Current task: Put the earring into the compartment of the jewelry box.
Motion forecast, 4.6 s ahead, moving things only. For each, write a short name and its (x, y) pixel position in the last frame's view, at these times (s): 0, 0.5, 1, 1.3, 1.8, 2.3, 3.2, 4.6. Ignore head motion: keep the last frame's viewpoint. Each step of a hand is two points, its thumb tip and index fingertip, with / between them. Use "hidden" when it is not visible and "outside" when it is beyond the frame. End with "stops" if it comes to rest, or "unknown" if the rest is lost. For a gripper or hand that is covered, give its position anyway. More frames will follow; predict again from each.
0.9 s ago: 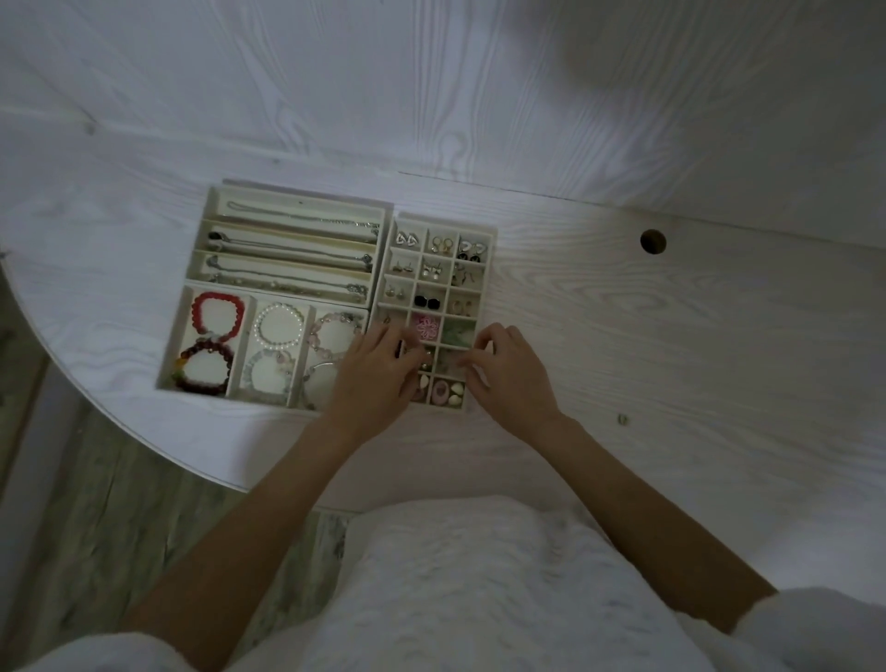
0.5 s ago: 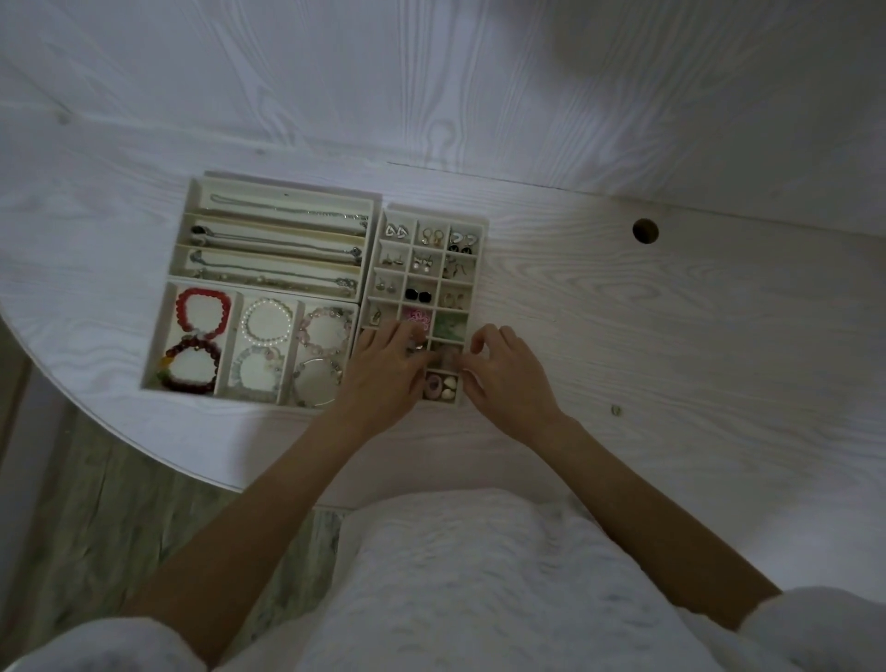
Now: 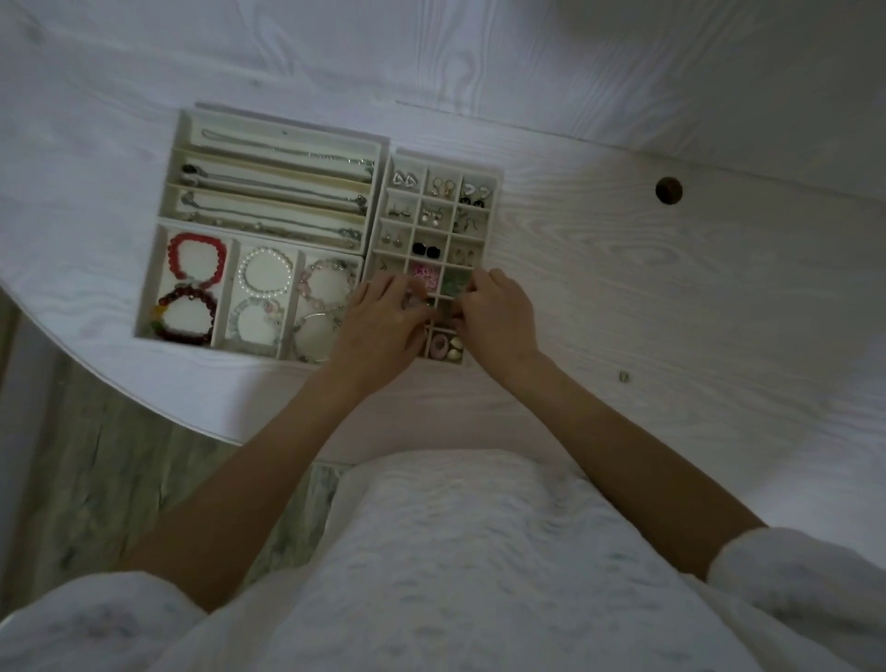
left hand: (417, 321)/(424, 319) (433, 342)/(423, 320) (422, 341)/(418, 319) (417, 338)/(411, 320) (417, 343)/(425, 323) (473, 358)/(456, 342) (461, 361)/(457, 347) (348, 331)/(335, 312)
right hand: (466, 333)/(467, 326) (463, 309)/(467, 312) (468, 305)/(469, 306) (473, 311)/(468, 305) (462, 317)/(457, 313) (614, 370)/(617, 349) (532, 341)/(528, 337) (391, 273)/(390, 264)

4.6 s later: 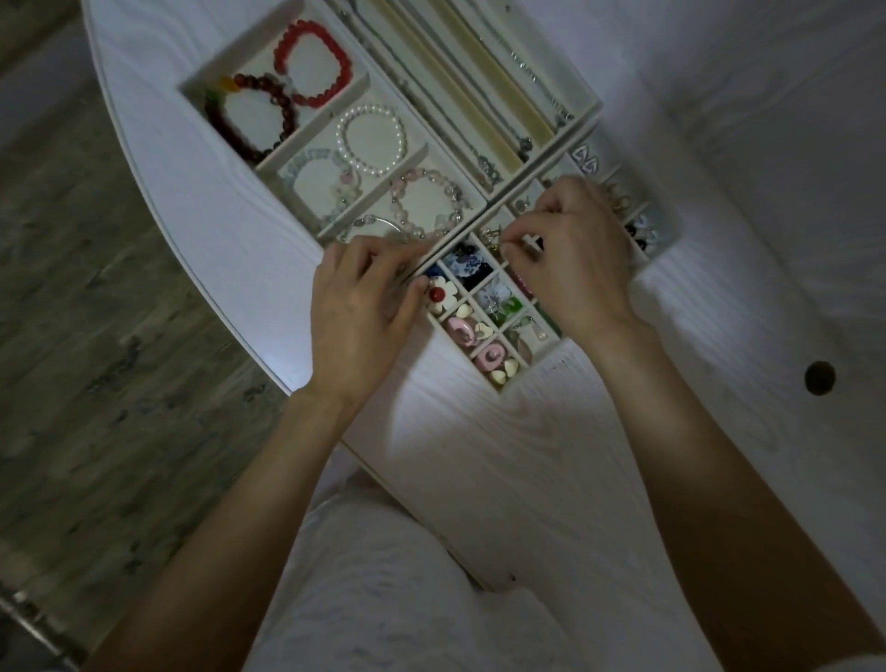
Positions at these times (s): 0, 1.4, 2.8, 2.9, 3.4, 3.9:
small gold earring: hidden (494, 234) (493, 253) (497, 251) (498, 244) (494, 237)
right hand: (505, 244)/(511, 234) (510, 235)/(505, 228) (521, 255)/(511, 253) (528, 250)/(517, 244) (514, 253)/(509, 251) (517, 256)/(501, 238)

